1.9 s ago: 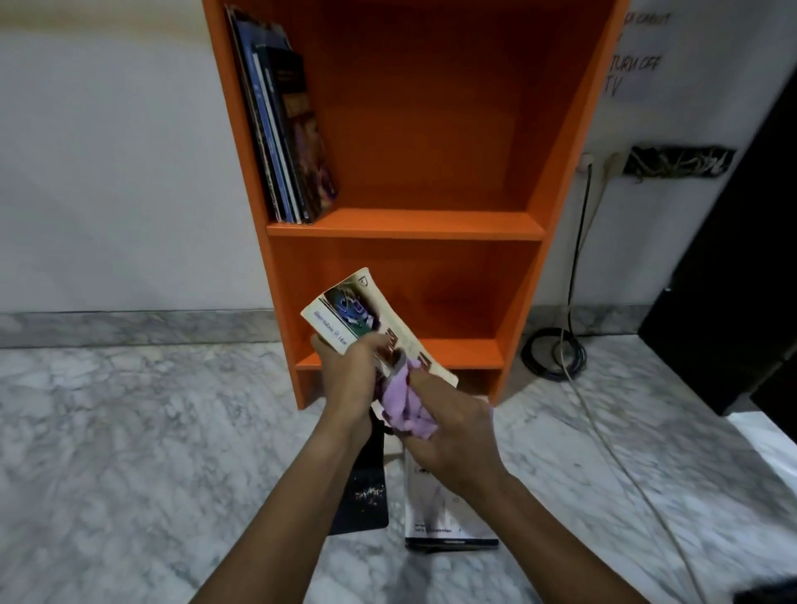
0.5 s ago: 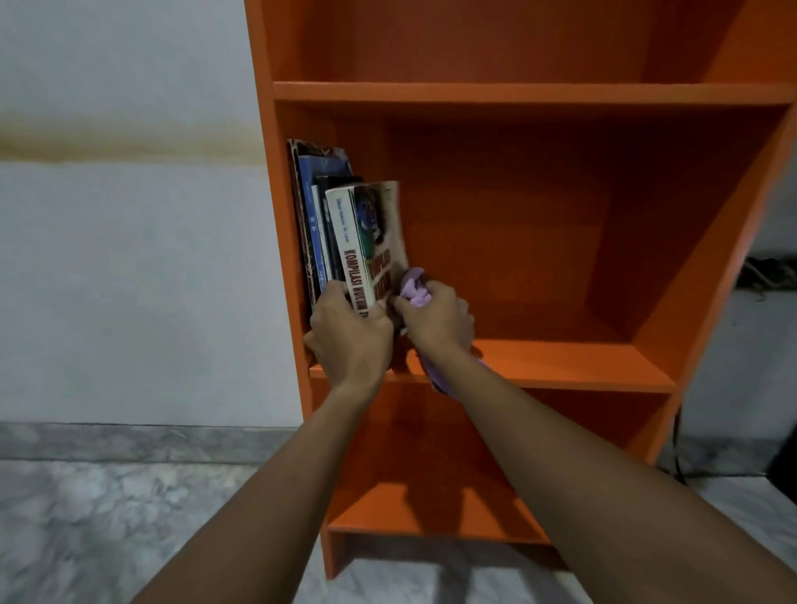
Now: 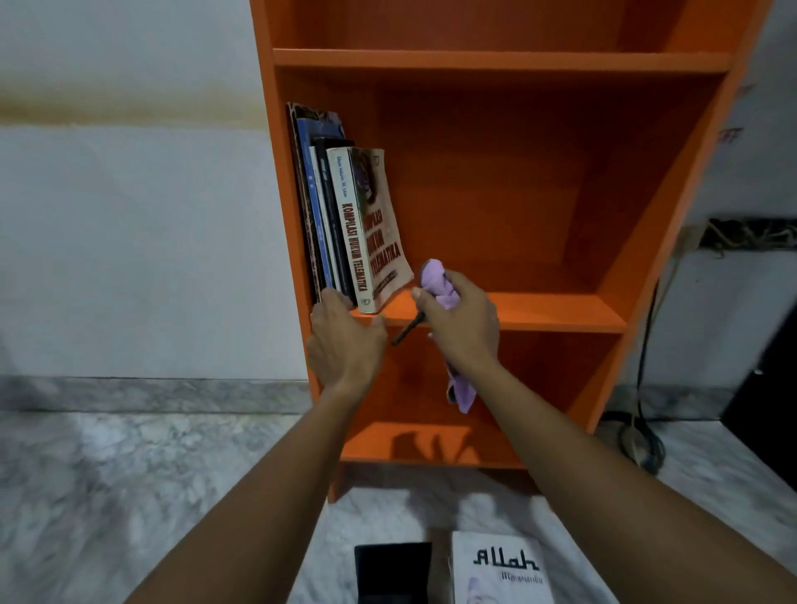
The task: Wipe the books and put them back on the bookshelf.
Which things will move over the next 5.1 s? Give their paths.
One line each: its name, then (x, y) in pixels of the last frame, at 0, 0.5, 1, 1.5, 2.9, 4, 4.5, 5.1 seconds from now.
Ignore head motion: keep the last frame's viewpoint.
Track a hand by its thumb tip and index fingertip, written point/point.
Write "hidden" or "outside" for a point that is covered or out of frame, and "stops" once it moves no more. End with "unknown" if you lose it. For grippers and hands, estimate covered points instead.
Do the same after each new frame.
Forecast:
white book titled Allah: (501, 575) (501, 575) outside outside (494, 498) (449, 522) (474, 454) (431, 480)
purple and grey cloth: (441, 299) outside outside (488, 587) outside outside (602, 542) (535, 546)
left hand: (382, 312)/(350, 303) outside outside outside outside/(468, 528) (414, 487)/(453, 472) (454, 477)/(396, 464) (450, 520)/(460, 496)
right hand: (415, 288)/(425, 284) (526, 558)/(536, 563) outside outside/(487, 566) (559, 528)/(540, 507) (540, 505)/(549, 556) (546, 520)/(562, 526) (482, 523)/(476, 485)

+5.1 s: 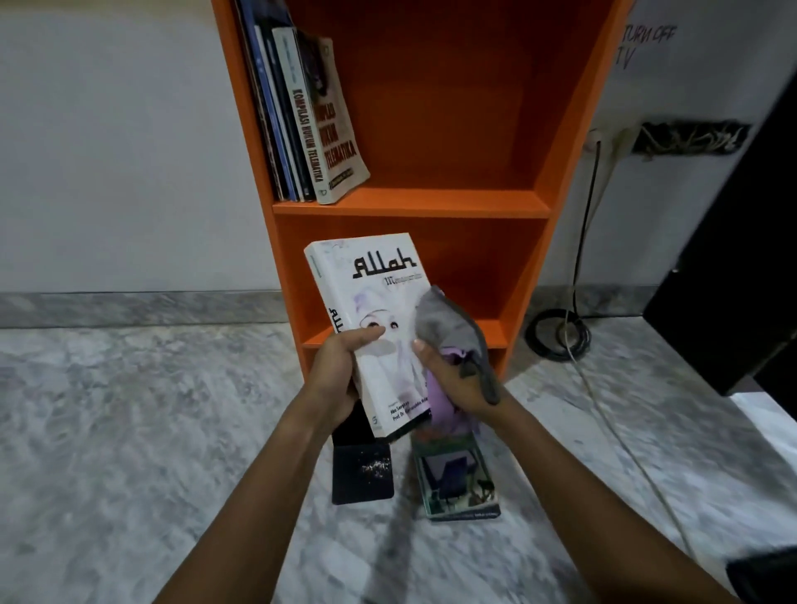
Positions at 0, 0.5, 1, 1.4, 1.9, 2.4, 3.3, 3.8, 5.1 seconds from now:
white book titled Allah: (380, 330) (393, 267) (339, 79) (319, 96) (336, 114) stops
green book: (455, 471) (455, 471) (455, 471) (455, 471) (455, 471) (441, 461) (459, 422) (433, 400) (414, 367)
purple and grey cloth: (451, 355) (473, 303) (405, 168) (371, 193) (409, 224) (481, 479) (436, 414) (456, 413) (403, 372)
left hand: (386, 334)/(393, 318) (368, 325)/(369, 299) (349, 151)/(331, 133) (338, 152)/(316, 147) (344, 221)/(333, 225) (429, 485)/(420, 493) (449, 463)/(455, 434) (434, 452)/(444, 400) (374, 337)/(422, 337)
right hand: (409, 335)/(412, 325) (447, 253)/(453, 232) (376, 131)/(391, 143) (348, 149)/(347, 155) (381, 201)/(383, 206) (455, 459)/(470, 448) (441, 416)/(434, 396) (449, 370)/(444, 367) (391, 412)/(388, 343)

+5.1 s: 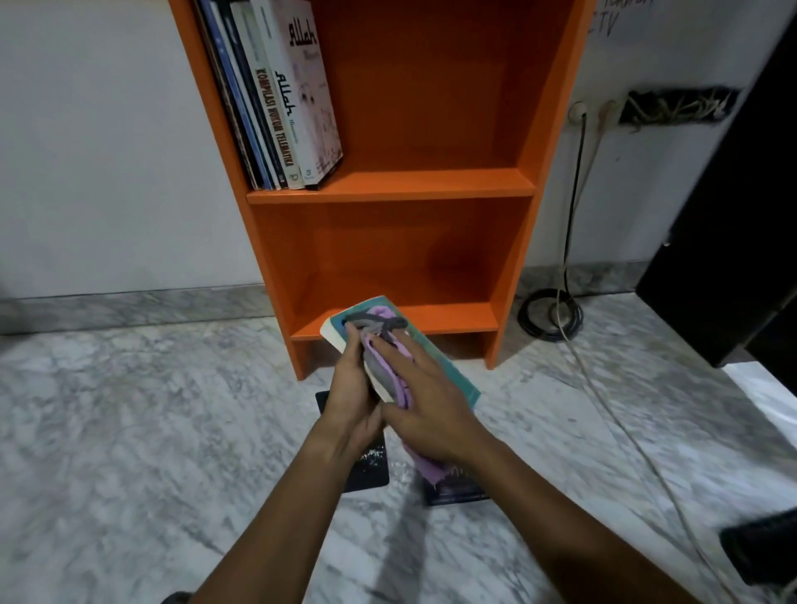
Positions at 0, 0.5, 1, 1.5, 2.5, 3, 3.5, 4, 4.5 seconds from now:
green book: (405, 355) (398, 363) (400, 314) (348, 316) (342, 117) (316, 99) (321, 110) stops
blue book titled Sang Pemimpi: (455, 486) (455, 486) (455, 486) (455, 486) (455, 486) (455, 486) (455, 486) (452, 433) (456, 413)
purple and grey cloth: (386, 361) (463, 392) (467, 369) (423, 364) (437, 177) (360, 197) (451, 393) (481, 501) (472, 463)
left hand: (355, 327)/(405, 325) (348, 322)/(394, 314) (375, 303)/(361, 309) (361, 315)/(384, 308) (341, 175)/(327, 164) (317, 152)/(306, 153) (406, 398)/(401, 393) (446, 481)/(438, 487) (458, 467)/(461, 433)
right hand: (375, 403)/(369, 332) (443, 329)/(447, 358) (446, 336)/(466, 349) (409, 334)/(408, 334) (413, 137)/(419, 131) (349, 179)/(347, 173) (440, 362)/(445, 361) (477, 469)/(485, 468) (465, 438)/(463, 452)

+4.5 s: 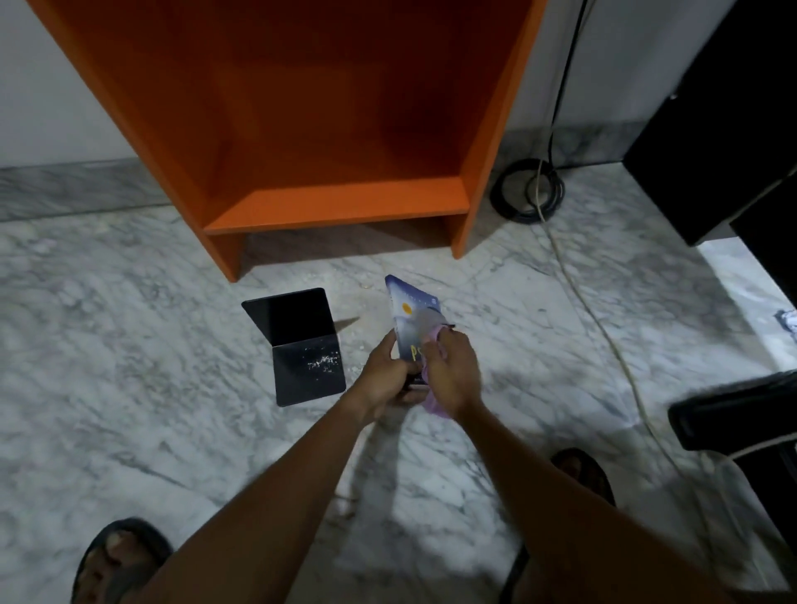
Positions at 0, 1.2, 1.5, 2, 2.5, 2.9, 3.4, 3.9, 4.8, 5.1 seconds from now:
blue book titled Sang Pemimpi: (417, 326) (357, 238) (376, 226) (293, 211) (334, 271) (282, 250) (301, 222) (274, 180) (387, 268) (375, 262)
purple and grey cloth: (436, 367) (400, 323) (444, 309) (278, 316) (358, 307) (304, 303) (376, 315) (322, 231) (408, 257) (420, 260)
left hand: (421, 373)/(424, 335) (342, 299)/(348, 247) (331, 288)/(338, 234) (277, 250)/(319, 245) (285, 233)/(347, 244) (177, 190)/(254, 208) (165, 160)/(248, 174) (237, 123)/(306, 182) (312, 206)/(372, 216) (286, 182)/(334, 202)
right hand: (428, 342)/(426, 355) (412, 282)/(395, 284) (439, 224)/(407, 247) (245, 268)/(256, 200) (358, 261)/(356, 284) (306, 294)/(300, 301) (341, 236)/(358, 245) (308, 260)/(334, 270) (396, 141)/(398, 177) (402, 170)/(409, 175)

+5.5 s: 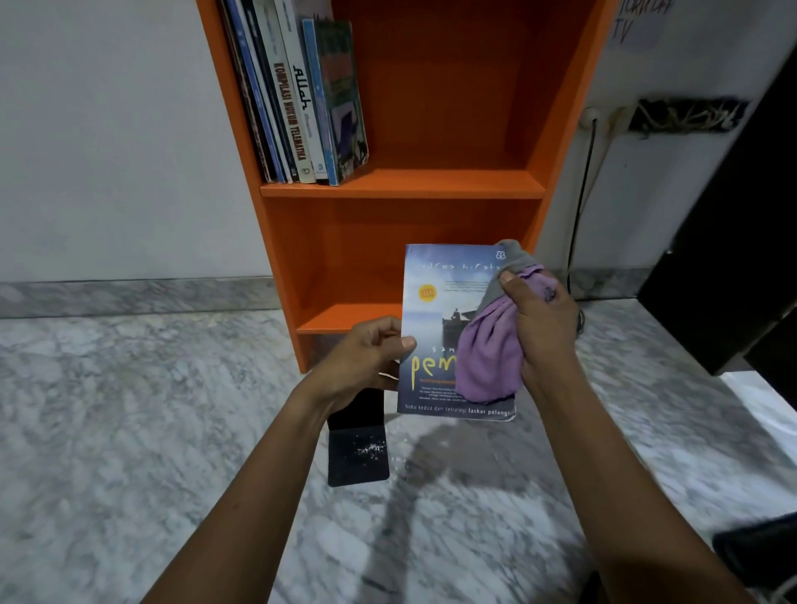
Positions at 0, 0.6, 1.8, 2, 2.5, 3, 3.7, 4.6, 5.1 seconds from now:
blue book titled Sang Pemimpi: (455, 331) (401, 298) (407, 301) (402, 285) (380, 117) (337, 88) (345, 109) stops
black metal bookend: (357, 432) (357, 432) (357, 432) (357, 432) (357, 432) (357, 432) (357, 432) (434, 356) (394, 385)
purple and grey cloth: (496, 334) (465, 369) (466, 374) (462, 353) (442, 181) (373, 187) (388, 272) (485, 422) (473, 417)
left hand: (413, 339)/(416, 345) (372, 316)/(379, 318) (380, 320)/(379, 318) (382, 315)/(372, 311) (372, 153)/(353, 153) (335, 130)/(322, 129) (362, 319)/(346, 311) (367, 340)/(378, 350) (390, 346)/(417, 360)
right hand: (504, 277)/(517, 284) (457, 320)/(467, 332) (461, 315)/(466, 330) (456, 299)/(466, 320) (425, 144)/(437, 141) (357, 142)/(373, 159) (393, 233)/(398, 217) (463, 358)/(466, 367) (458, 360)/(452, 357)

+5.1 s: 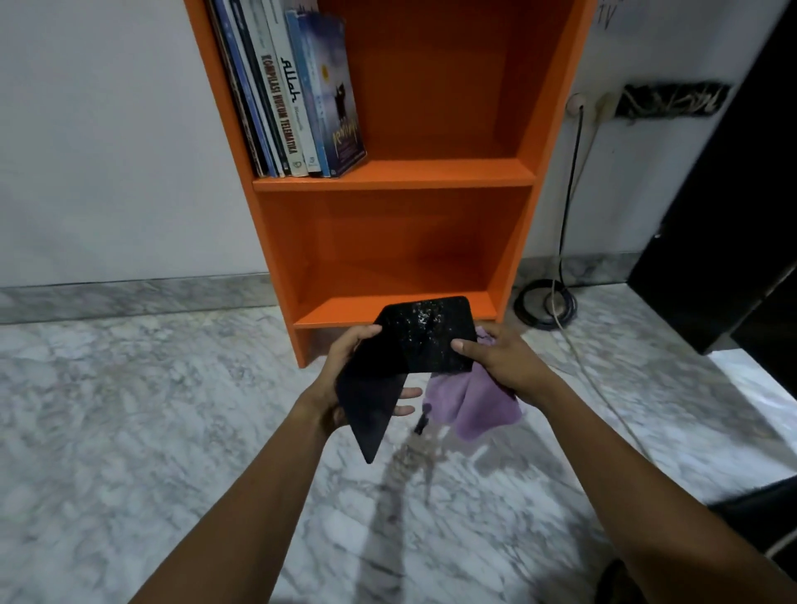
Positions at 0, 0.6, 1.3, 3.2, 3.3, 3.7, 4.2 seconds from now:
black metal bookend: (398, 359) (400, 365) (398, 350) (380, 334) (390, 336) (394, 339) (365, 322)
purple and grey cloth: (471, 399) (436, 328) (433, 338) (441, 354) (448, 355) (445, 313) (387, 332)
left hand: (389, 333)/(414, 346) (401, 323)/(423, 353) (392, 315)/(410, 345) unknown
right hand: (454, 344)/(449, 342) (433, 334)/(436, 297) (433, 389)/(408, 387) (436, 315)/(445, 302) (448, 312)/(453, 299) (437, 320)/(431, 308) (378, 363)/(360, 320)

